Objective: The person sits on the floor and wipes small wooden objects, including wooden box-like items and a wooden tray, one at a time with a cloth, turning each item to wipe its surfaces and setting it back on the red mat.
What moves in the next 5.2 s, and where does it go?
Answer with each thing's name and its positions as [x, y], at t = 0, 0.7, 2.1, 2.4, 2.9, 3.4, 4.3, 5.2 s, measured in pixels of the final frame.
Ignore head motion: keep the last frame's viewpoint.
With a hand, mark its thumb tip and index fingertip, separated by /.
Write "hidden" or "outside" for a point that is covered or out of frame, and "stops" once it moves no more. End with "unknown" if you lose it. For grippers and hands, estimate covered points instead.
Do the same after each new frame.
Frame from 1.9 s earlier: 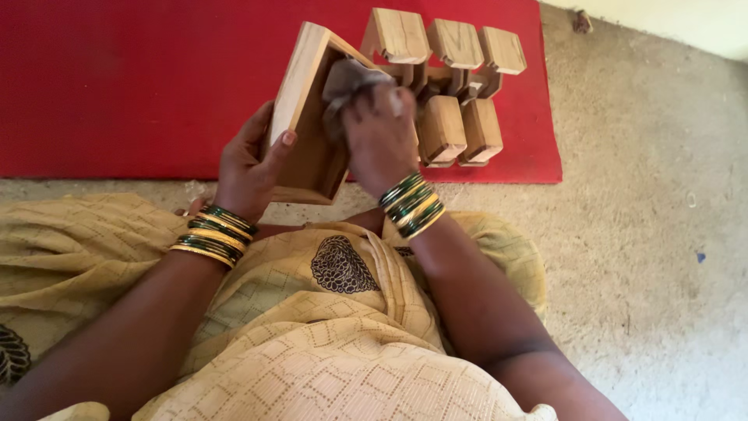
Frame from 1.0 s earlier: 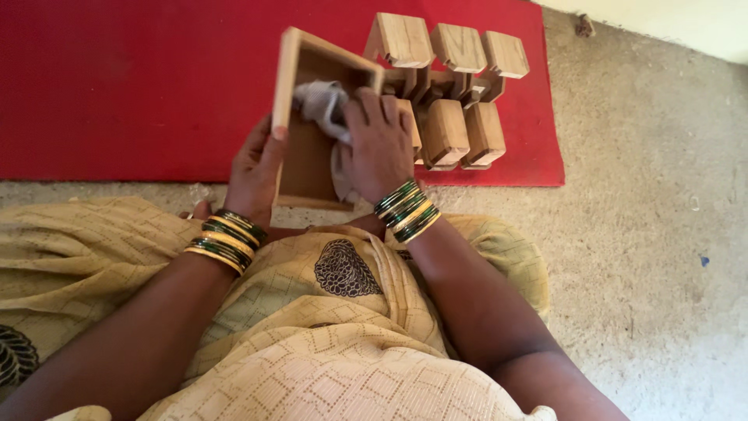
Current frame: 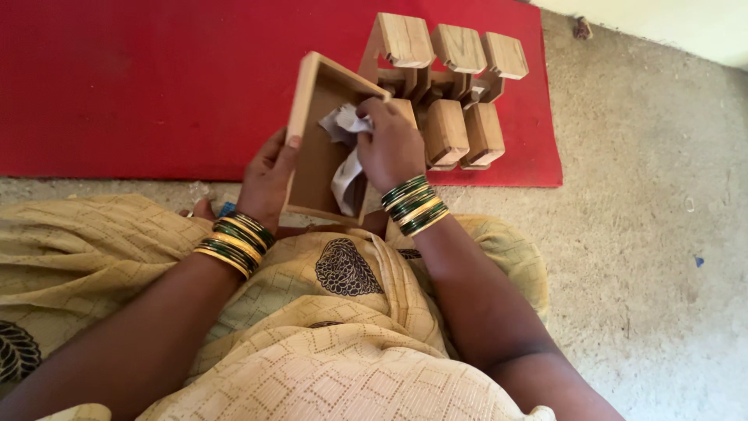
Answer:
shallow wooden tray: [332, 140] [334, 140] [310, 128] [296, 126] [306, 146] [330, 141] [338, 139] [337, 173]
small grey-white cloth: [346, 131] [332, 99] [408, 130] [390, 84] [335, 54] [388, 94] [382, 108] [355, 127]
left hand: [294, 142]/[298, 133] [301, 141]/[303, 123] [202, 85]/[219, 90] [208, 94]/[246, 103] [231, 127]/[264, 124] [250, 131]/[282, 135] [271, 139]/[276, 116] [314, 153]/[306, 135]
right hand: [362, 132]/[362, 112] [325, 142]/[322, 108] [411, 91]/[394, 99] [388, 109]/[390, 86] [327, 111]/[337, 62] [427, 86]/[407, 84] [404, 90]/[400, 80] [357, 125]/[372, 90]

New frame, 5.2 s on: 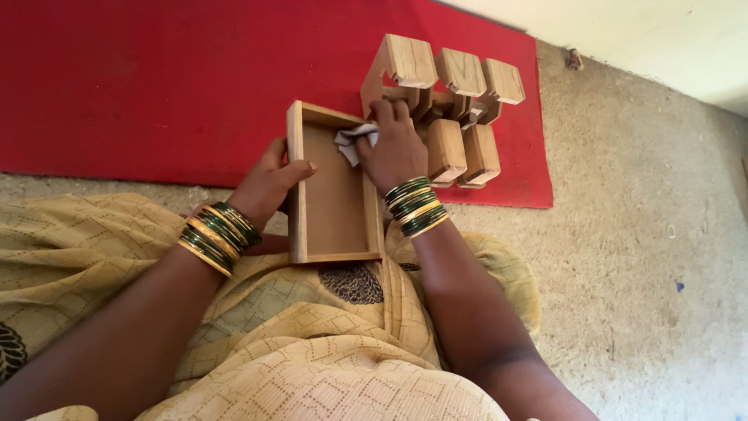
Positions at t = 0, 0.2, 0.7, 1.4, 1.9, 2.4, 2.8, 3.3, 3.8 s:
shallow wooden tray: [334, 185] [335, 183] [308, 150] [281, 134] [252, 132] [285, 151] [298, 157] [242, 106] [222, 121]
small grey-white cloth: [354, 140] [355, 138] [321, 116] [322, 173] [333, 152] [312, 189] [289, 198] [352, 159] [394, 132]
left hand: [313, 164]/[305, 145] [315, 160]/[306, 142] [296, 143]/[269, 121] [268, 130]/[241, 110] [235, 126]/[206, 128] [271, 134]/[257, 137] [295, 157]/[301, 167] [228, 100]/[205, 77] [222, 117]/[187, 101]
right hand: [356, 138]/[373, 105] [363, 136]/[376, 106] [348, 135]/[339, 116] [348, 181]/[336, 178] [348, 156]/[338, 149] [307, 182]/[309, 185] [290, 183]/[297, 195] [418, 104]/[421, 103] [380, 145]/[402, 111]

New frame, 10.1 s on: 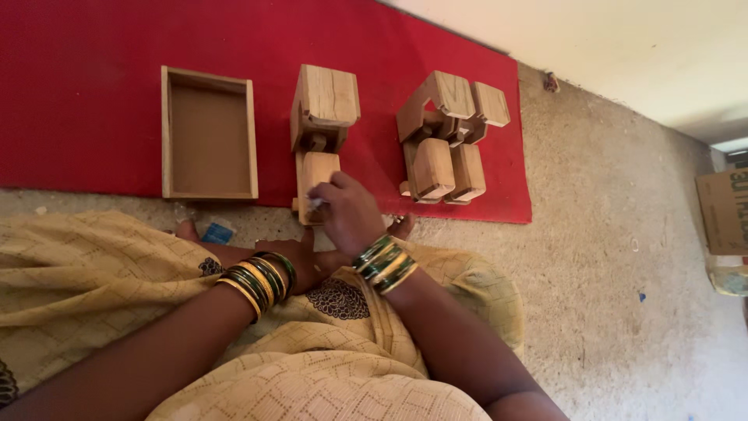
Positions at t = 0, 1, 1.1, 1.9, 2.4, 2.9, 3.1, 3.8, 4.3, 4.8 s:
small grey-white cloth: [316, 203] [363, 191] [362, 197] [347, 212] [297, 167] [289, 149] [278, 154] [258, 188] [295, 175] [339, 161]
wooden toy truck: [323, 138] [323, 138] [323, 138] [323, 138] [323, 138] [320, 134] [313, 134] [304, 129] [285, 127] [313, 135]
left hand: [340, 263]/[305, 228] [364, 251]/[317, 212] [370, 246]/[320, 207] [362, 233]/[336, 217] [292, 174]/[278, 161] [288, 153]/[292, 136] [282, 159]/[282, 151] [266, 198]/[260, 206] [238, 179]/[247, 173] [312, 215]/[290, 176]
right hand: [324, 204]/[314, 195] [358, 189]/[354, 191] [359, 197]/[354, 197] [359, 206]/[357, 195] [355, 185]/[363, 165] [306, 220]/[314, 162] [297, 219]/[305, 159] [275, 216]/[270, 159] [293, 177]/[300, 146] [345, 162]/[348, 152]

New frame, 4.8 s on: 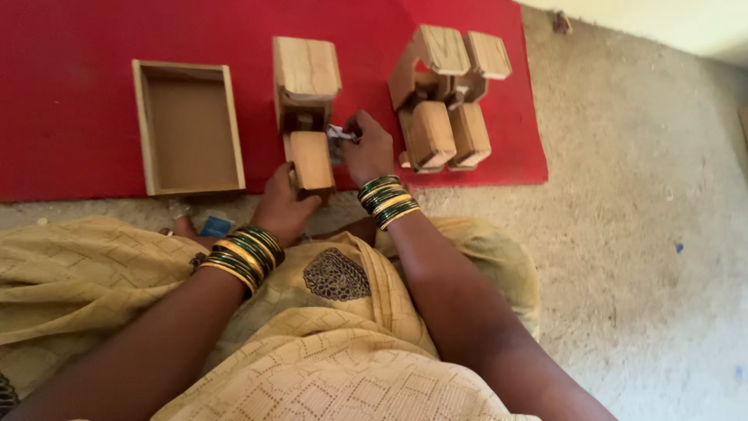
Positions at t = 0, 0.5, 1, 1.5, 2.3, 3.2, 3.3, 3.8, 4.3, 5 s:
small grey-white cloth: [339, 139] [335, 129] [331, 129] [326, 129] hidden [294, 131] [296, 131] hidden hidden [304, 127]
left hand: [318, 199]/[291, 161] [327, 206]/[295, 162] [327, 213]/[291, 163] [328, 212]/[294, 162] [327, 219]/[292, 165] stops
right hand: [345, 140]/[347, 129] [334, 156]/[326, 129] [331, 147]/[322, 115] [333, 132]/[334, 123] [332, 146]/[327, 139] [290, 146]/[294, 128] [292, 148]/[299, 126] [286, 147]/[291, 122] [287, 148]/[294, 126] [287, 147]/[310, 102]

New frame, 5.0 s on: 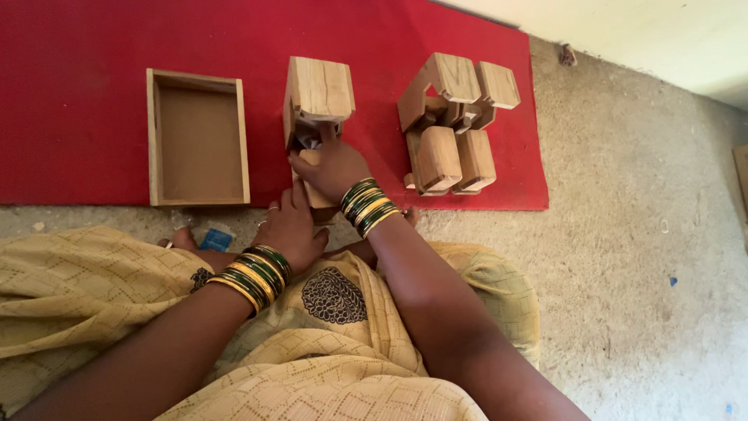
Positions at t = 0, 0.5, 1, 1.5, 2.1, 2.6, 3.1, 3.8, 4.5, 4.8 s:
small grey-white cloth: [310, 140] [312, 135] [306, 129] [318, 127] [318, 137] [318, 144] [333, 127] [362, 177] [343, 129] [371, 140]
left hand: [327, 236]/[294, 179] [329, 234]/[295, 179] [332, 234]/[295, 178] [330, 234]/[293, 181] [333, 233]/[297, 178] [336, 216]/[293, 168] [342, 209]/[303, 170] [343, 205]/[313, 174] [335, 228]/[300, 178] [335, 217]/[302, 181]
right hand: [292, 159]/[318, 116] [292, 153]/[302, 114] [290, 158]/[292, 139] [295, 155]/[301, 151] [298, 155]/[299, 139] [300, 144]/[311, 126] [312, 138]/[322, 134] [365, 170]/[366, 160] [339, 145]/[351, 114] [302, 152]/[319, 121]

